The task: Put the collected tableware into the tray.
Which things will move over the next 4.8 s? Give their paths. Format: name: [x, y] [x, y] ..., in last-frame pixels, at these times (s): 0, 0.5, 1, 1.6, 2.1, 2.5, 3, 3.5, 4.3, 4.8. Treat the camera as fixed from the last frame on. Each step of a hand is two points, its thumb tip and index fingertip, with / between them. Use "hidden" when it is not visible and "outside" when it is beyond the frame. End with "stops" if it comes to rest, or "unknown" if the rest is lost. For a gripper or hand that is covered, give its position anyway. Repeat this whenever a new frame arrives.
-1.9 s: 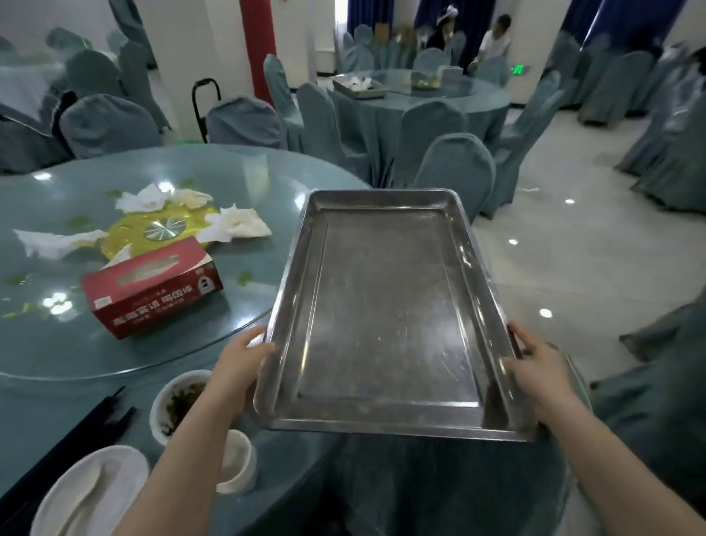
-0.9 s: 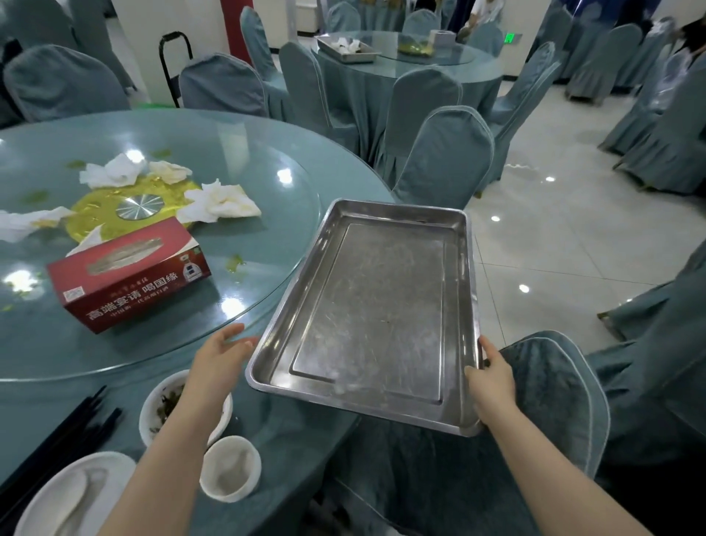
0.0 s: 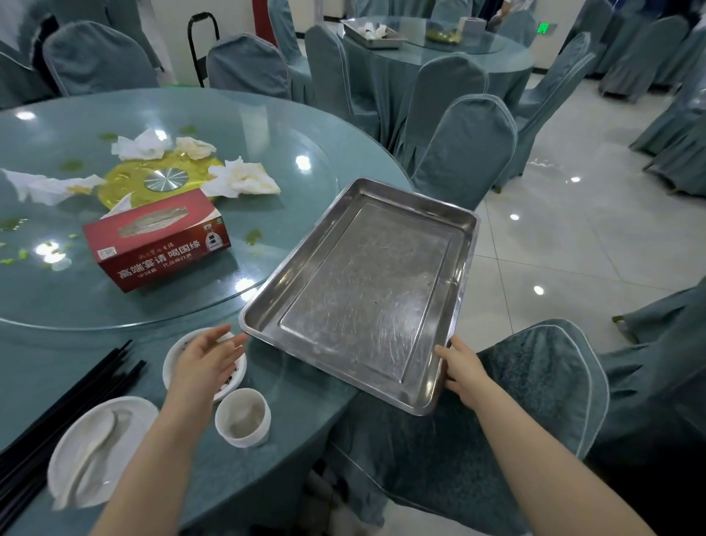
steel tray: [366, 290] [383, 282] stops
stack of white cups: [243, 419] [243, 419] [244, 414] [337, 308] [346, 276] [358, 261] [327, 260] [315, 247] stops
stack of white bowls with leftovers: [202, 365] [202, 365] [202, 365] [204, 367] [216, 318] [285, 289] [290, 281] stops
bundle of black chopsticks: [61, 420] [61, 420] [61, 420] [61, 420] [61, 420] [61, 420] [61, 420] [61, 420] [61, 420] outside
left hand: [235, 341]/[233, 326] [162, 388]/[166, 369] [105, 442]/[111, 422] [191, 384]/[192, 386] [196, 341]/[202, 333] [265, 306]/[271, 298] [252, 282]/[253, 292] [129, 352]/[137, 347] [30, 441]/[41, 428] [3, 477]/[7, 460]
right hand: [433, 348]/[430, 336] [340, 380]/[342, 335] [237, 449]/[231, 395] [331, 312]/[344, 295] [345, 271]/[353, 265] [355, 255]/[365, 247] [323, 242]/[336, 253] [317, 248]/[317, 244] [234, 309]/[227, 298] [146, 417]/[157, 407]

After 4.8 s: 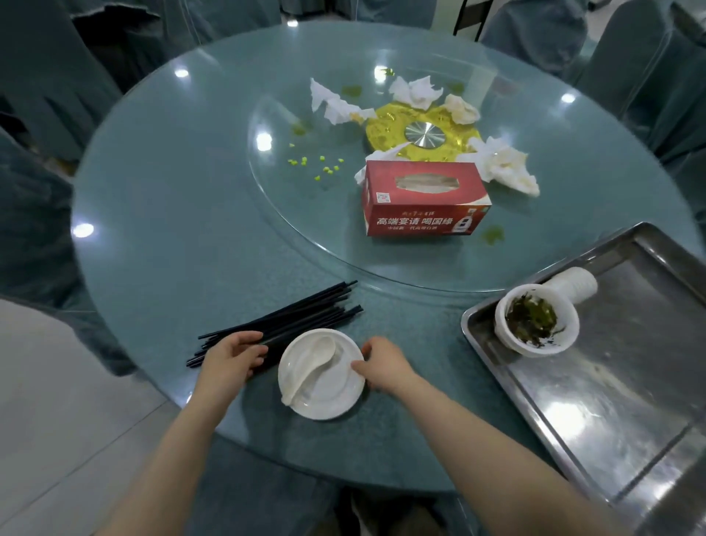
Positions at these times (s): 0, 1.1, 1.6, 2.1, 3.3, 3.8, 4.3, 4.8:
white plate with spoon: [322, 374] [392, 346] [399, 335] [425, 326] [644, 299] [631, 277] stops
bundle of black chopsticks: [270, 327] [273, 356] [277, 356] [282, 350] [512, 248] [549, 253] [643, 315] [618, 337]
left hand: [258, 349]/[262, 337] [289, 355]/[279, 336] [290, 354]/[282, 342] [301, 344]/[290, 342] [524, 252]/[531, 239] [559, 254]/[561, 244] [652, 323]/[647, 311] [613, 347]/[618, 325]
right hand: [351, 363]/[361, 359] [424, 355]/[429, 352] [432, 348]/[435, 345] [458, 343]/[460, 340] [659, 322]/[657, 327] [662, 306]/[651, 309] [704, 375]/[699, 367] [658, 377]/[686, 361]

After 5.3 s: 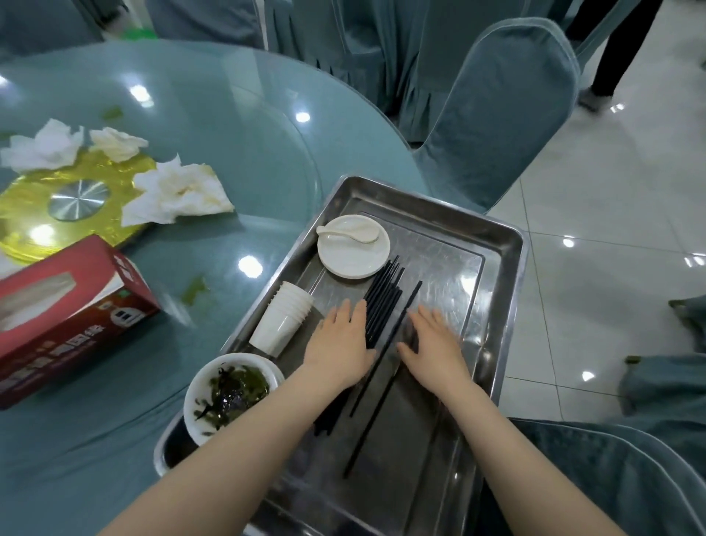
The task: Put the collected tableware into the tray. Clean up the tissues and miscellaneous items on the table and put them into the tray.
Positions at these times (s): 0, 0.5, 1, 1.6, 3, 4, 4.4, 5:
bundle of black chopsticks: [362, 337] [373, 287] stops
large stained tissue: [176, 192] [176, 192] [176, 192] [176, 192] [130, 195] [184, 261] [363, 327] [343, 399]
small yellowish crumpled tissue: [117, 144] [117, 144] [117, 144] [117, 144] [153, 154] [244, 236] [406, 306] [413, 303]
folded white tissue: outside outside outside outside outside [120, 280] [277, 317] [327, 334]
left hand: [374, 345]/[360, 293] [168, 348]/[149, 313] [102, 426]/[85, 391] outside outside [75, 296]/[95, 246] [252, 336]/[267, 287] [171, 338]/[167, 287]
right hand: [396, 340]/[409, 303] [297, 303]/[287, 278] [207, 304]/[195, 288] [195, 302]/[186, 290] [137, 198]/[119, 181] [245, 280]/[205, 257] [396, 349]/[391, 305] [311, 328]/[310, 289]

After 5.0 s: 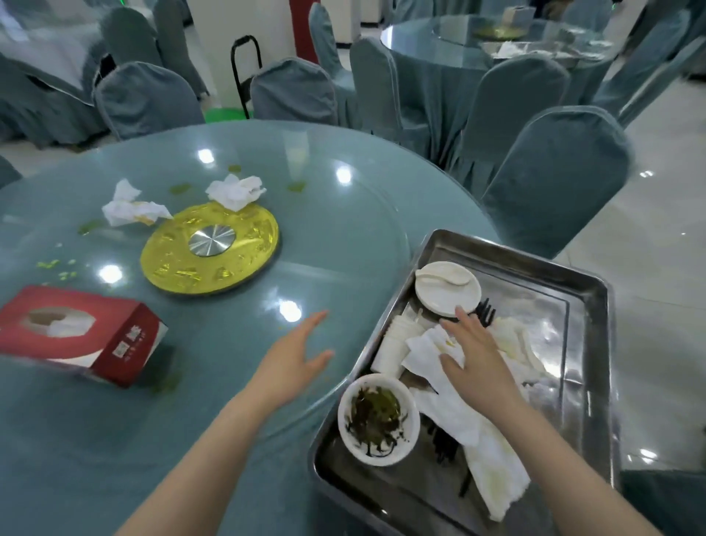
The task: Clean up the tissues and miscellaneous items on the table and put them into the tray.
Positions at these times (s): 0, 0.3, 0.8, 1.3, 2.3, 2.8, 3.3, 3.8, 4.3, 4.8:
long twisted white tissue: [132, 208] [132, 208] [132, 208] [132, 208] [132, 208] [132, 208] [132, 208] [233, 301] [247, 281] [250, 274]
crumpled white tissue: [235, 191] [235, 191] [235, 191] [235, 191] [235, 191] [235, 191] [235, 191] [235, 191] [145, 257] [177, 275]
left hand: [331, 352]/[326, 309] [157, 411]/[153, 372] [25, 526]/[24, 483] [95, 509]/[90, 467] [98, 483]/[92, 446] [105, 453]/[96, 416] [103, 409]/[110, 380] [111, 331]/[119, 310] [147, 267]/[137, 244] [150, 285]/[164, 273]
right hand: [441, 352]/[437, 319] [303, 389]/[302, 350] [141, 508]/[140, 449] [244, 470]/[237, 420] [238, 439]/[242, 389] [283, 395]/[312, 340] [220, 333]/[229, 298] [211, 287]/[205, 283] [227, 277]/[224, 260] [248, 279]/[245, 274]

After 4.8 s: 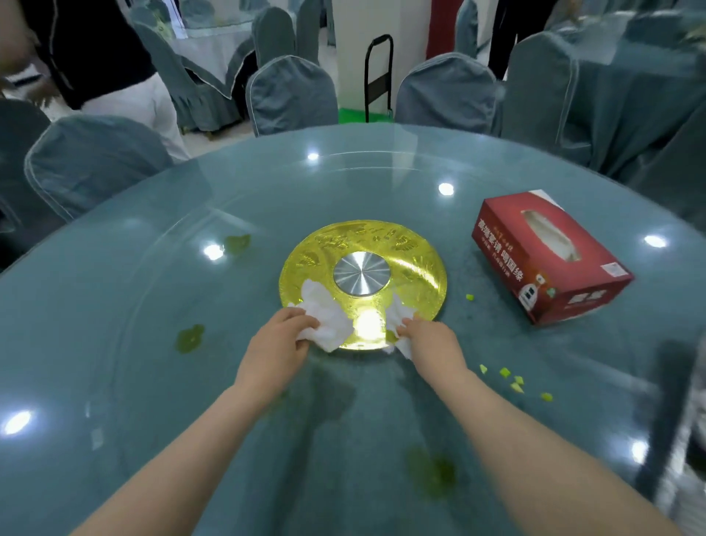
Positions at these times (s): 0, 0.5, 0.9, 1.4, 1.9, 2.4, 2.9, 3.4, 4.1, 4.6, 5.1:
long twisted white tissue: [399, 325] [547, 446] outside outside stops
crumpled white tissue: [322, 316] [448, 469] outside outside stops
green food scraps: [512, 381] [512, 381] [512, 381] [512, 381] [512, 381] [512, 381] [512, 381] [429, 460] [422, 496] [432, 485] [430, 477]
left hand: [300, 335]/[316, 321] [399, 474]/[418, 433] outside outside outside/[375, 534] outside/[294, 526] outside/[247, 510] outside/[231, 505] outside/[265, 504] outside/[399, 469] [429, 505]/[408, 460]
right hand: [412, 344]/[403, 331] [584, 488]/[549, 457] outside outside outside [598, 534]/[575, 488] [452, 383]/[447, 346] [419, 397]/[424, 357] outside/[434, 503] [467, 531]/[443, 486] [447, 500]/[408, 456]

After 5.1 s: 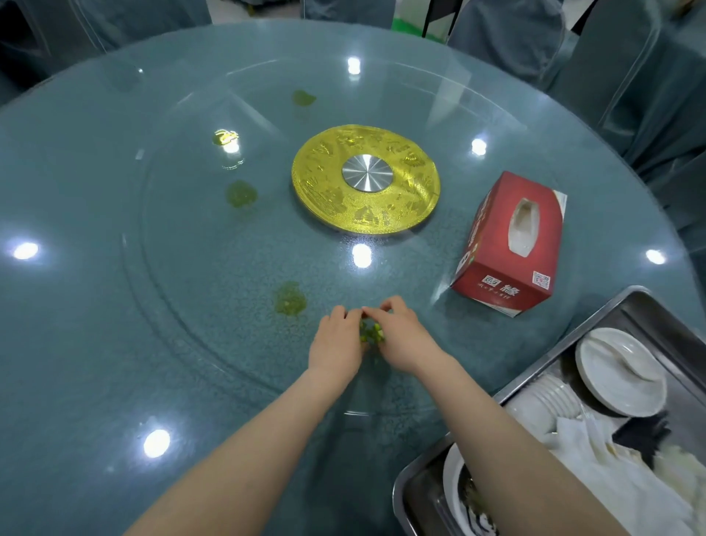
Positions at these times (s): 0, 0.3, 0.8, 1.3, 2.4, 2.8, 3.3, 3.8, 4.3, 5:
green food scraps: [373, 333] [368, 346] [367, 353] [406, 344] [477, 480] [477, 480] [477, 480] [362, 349] [381, 377] [491, 519]
left hand: [366, 337]/[360, 309] [354, 345]/[353, 344] [330, 352]/[338, 344] [335, 360]/[335, 353] [487, 479]/[504, 451] [471, 484]/[494, 448] [349, 407]/[358, 388] [287, 420]/[299, 359] [278, 416]/[294, 356] [278, 419]/[292, 358]
right hand: [380, 339]/[361, 308] [373, 355]/[361, 330] [371, 353]/[372, 346] [403, 353]/[398, 350] [524, 459]/[511, 449] [524, 451]/[509, 446] [440, 419]/[432, 407] [362, 361]/[359, 348] [378, 384]/[370, 379] [498, 444]/[495, 447]

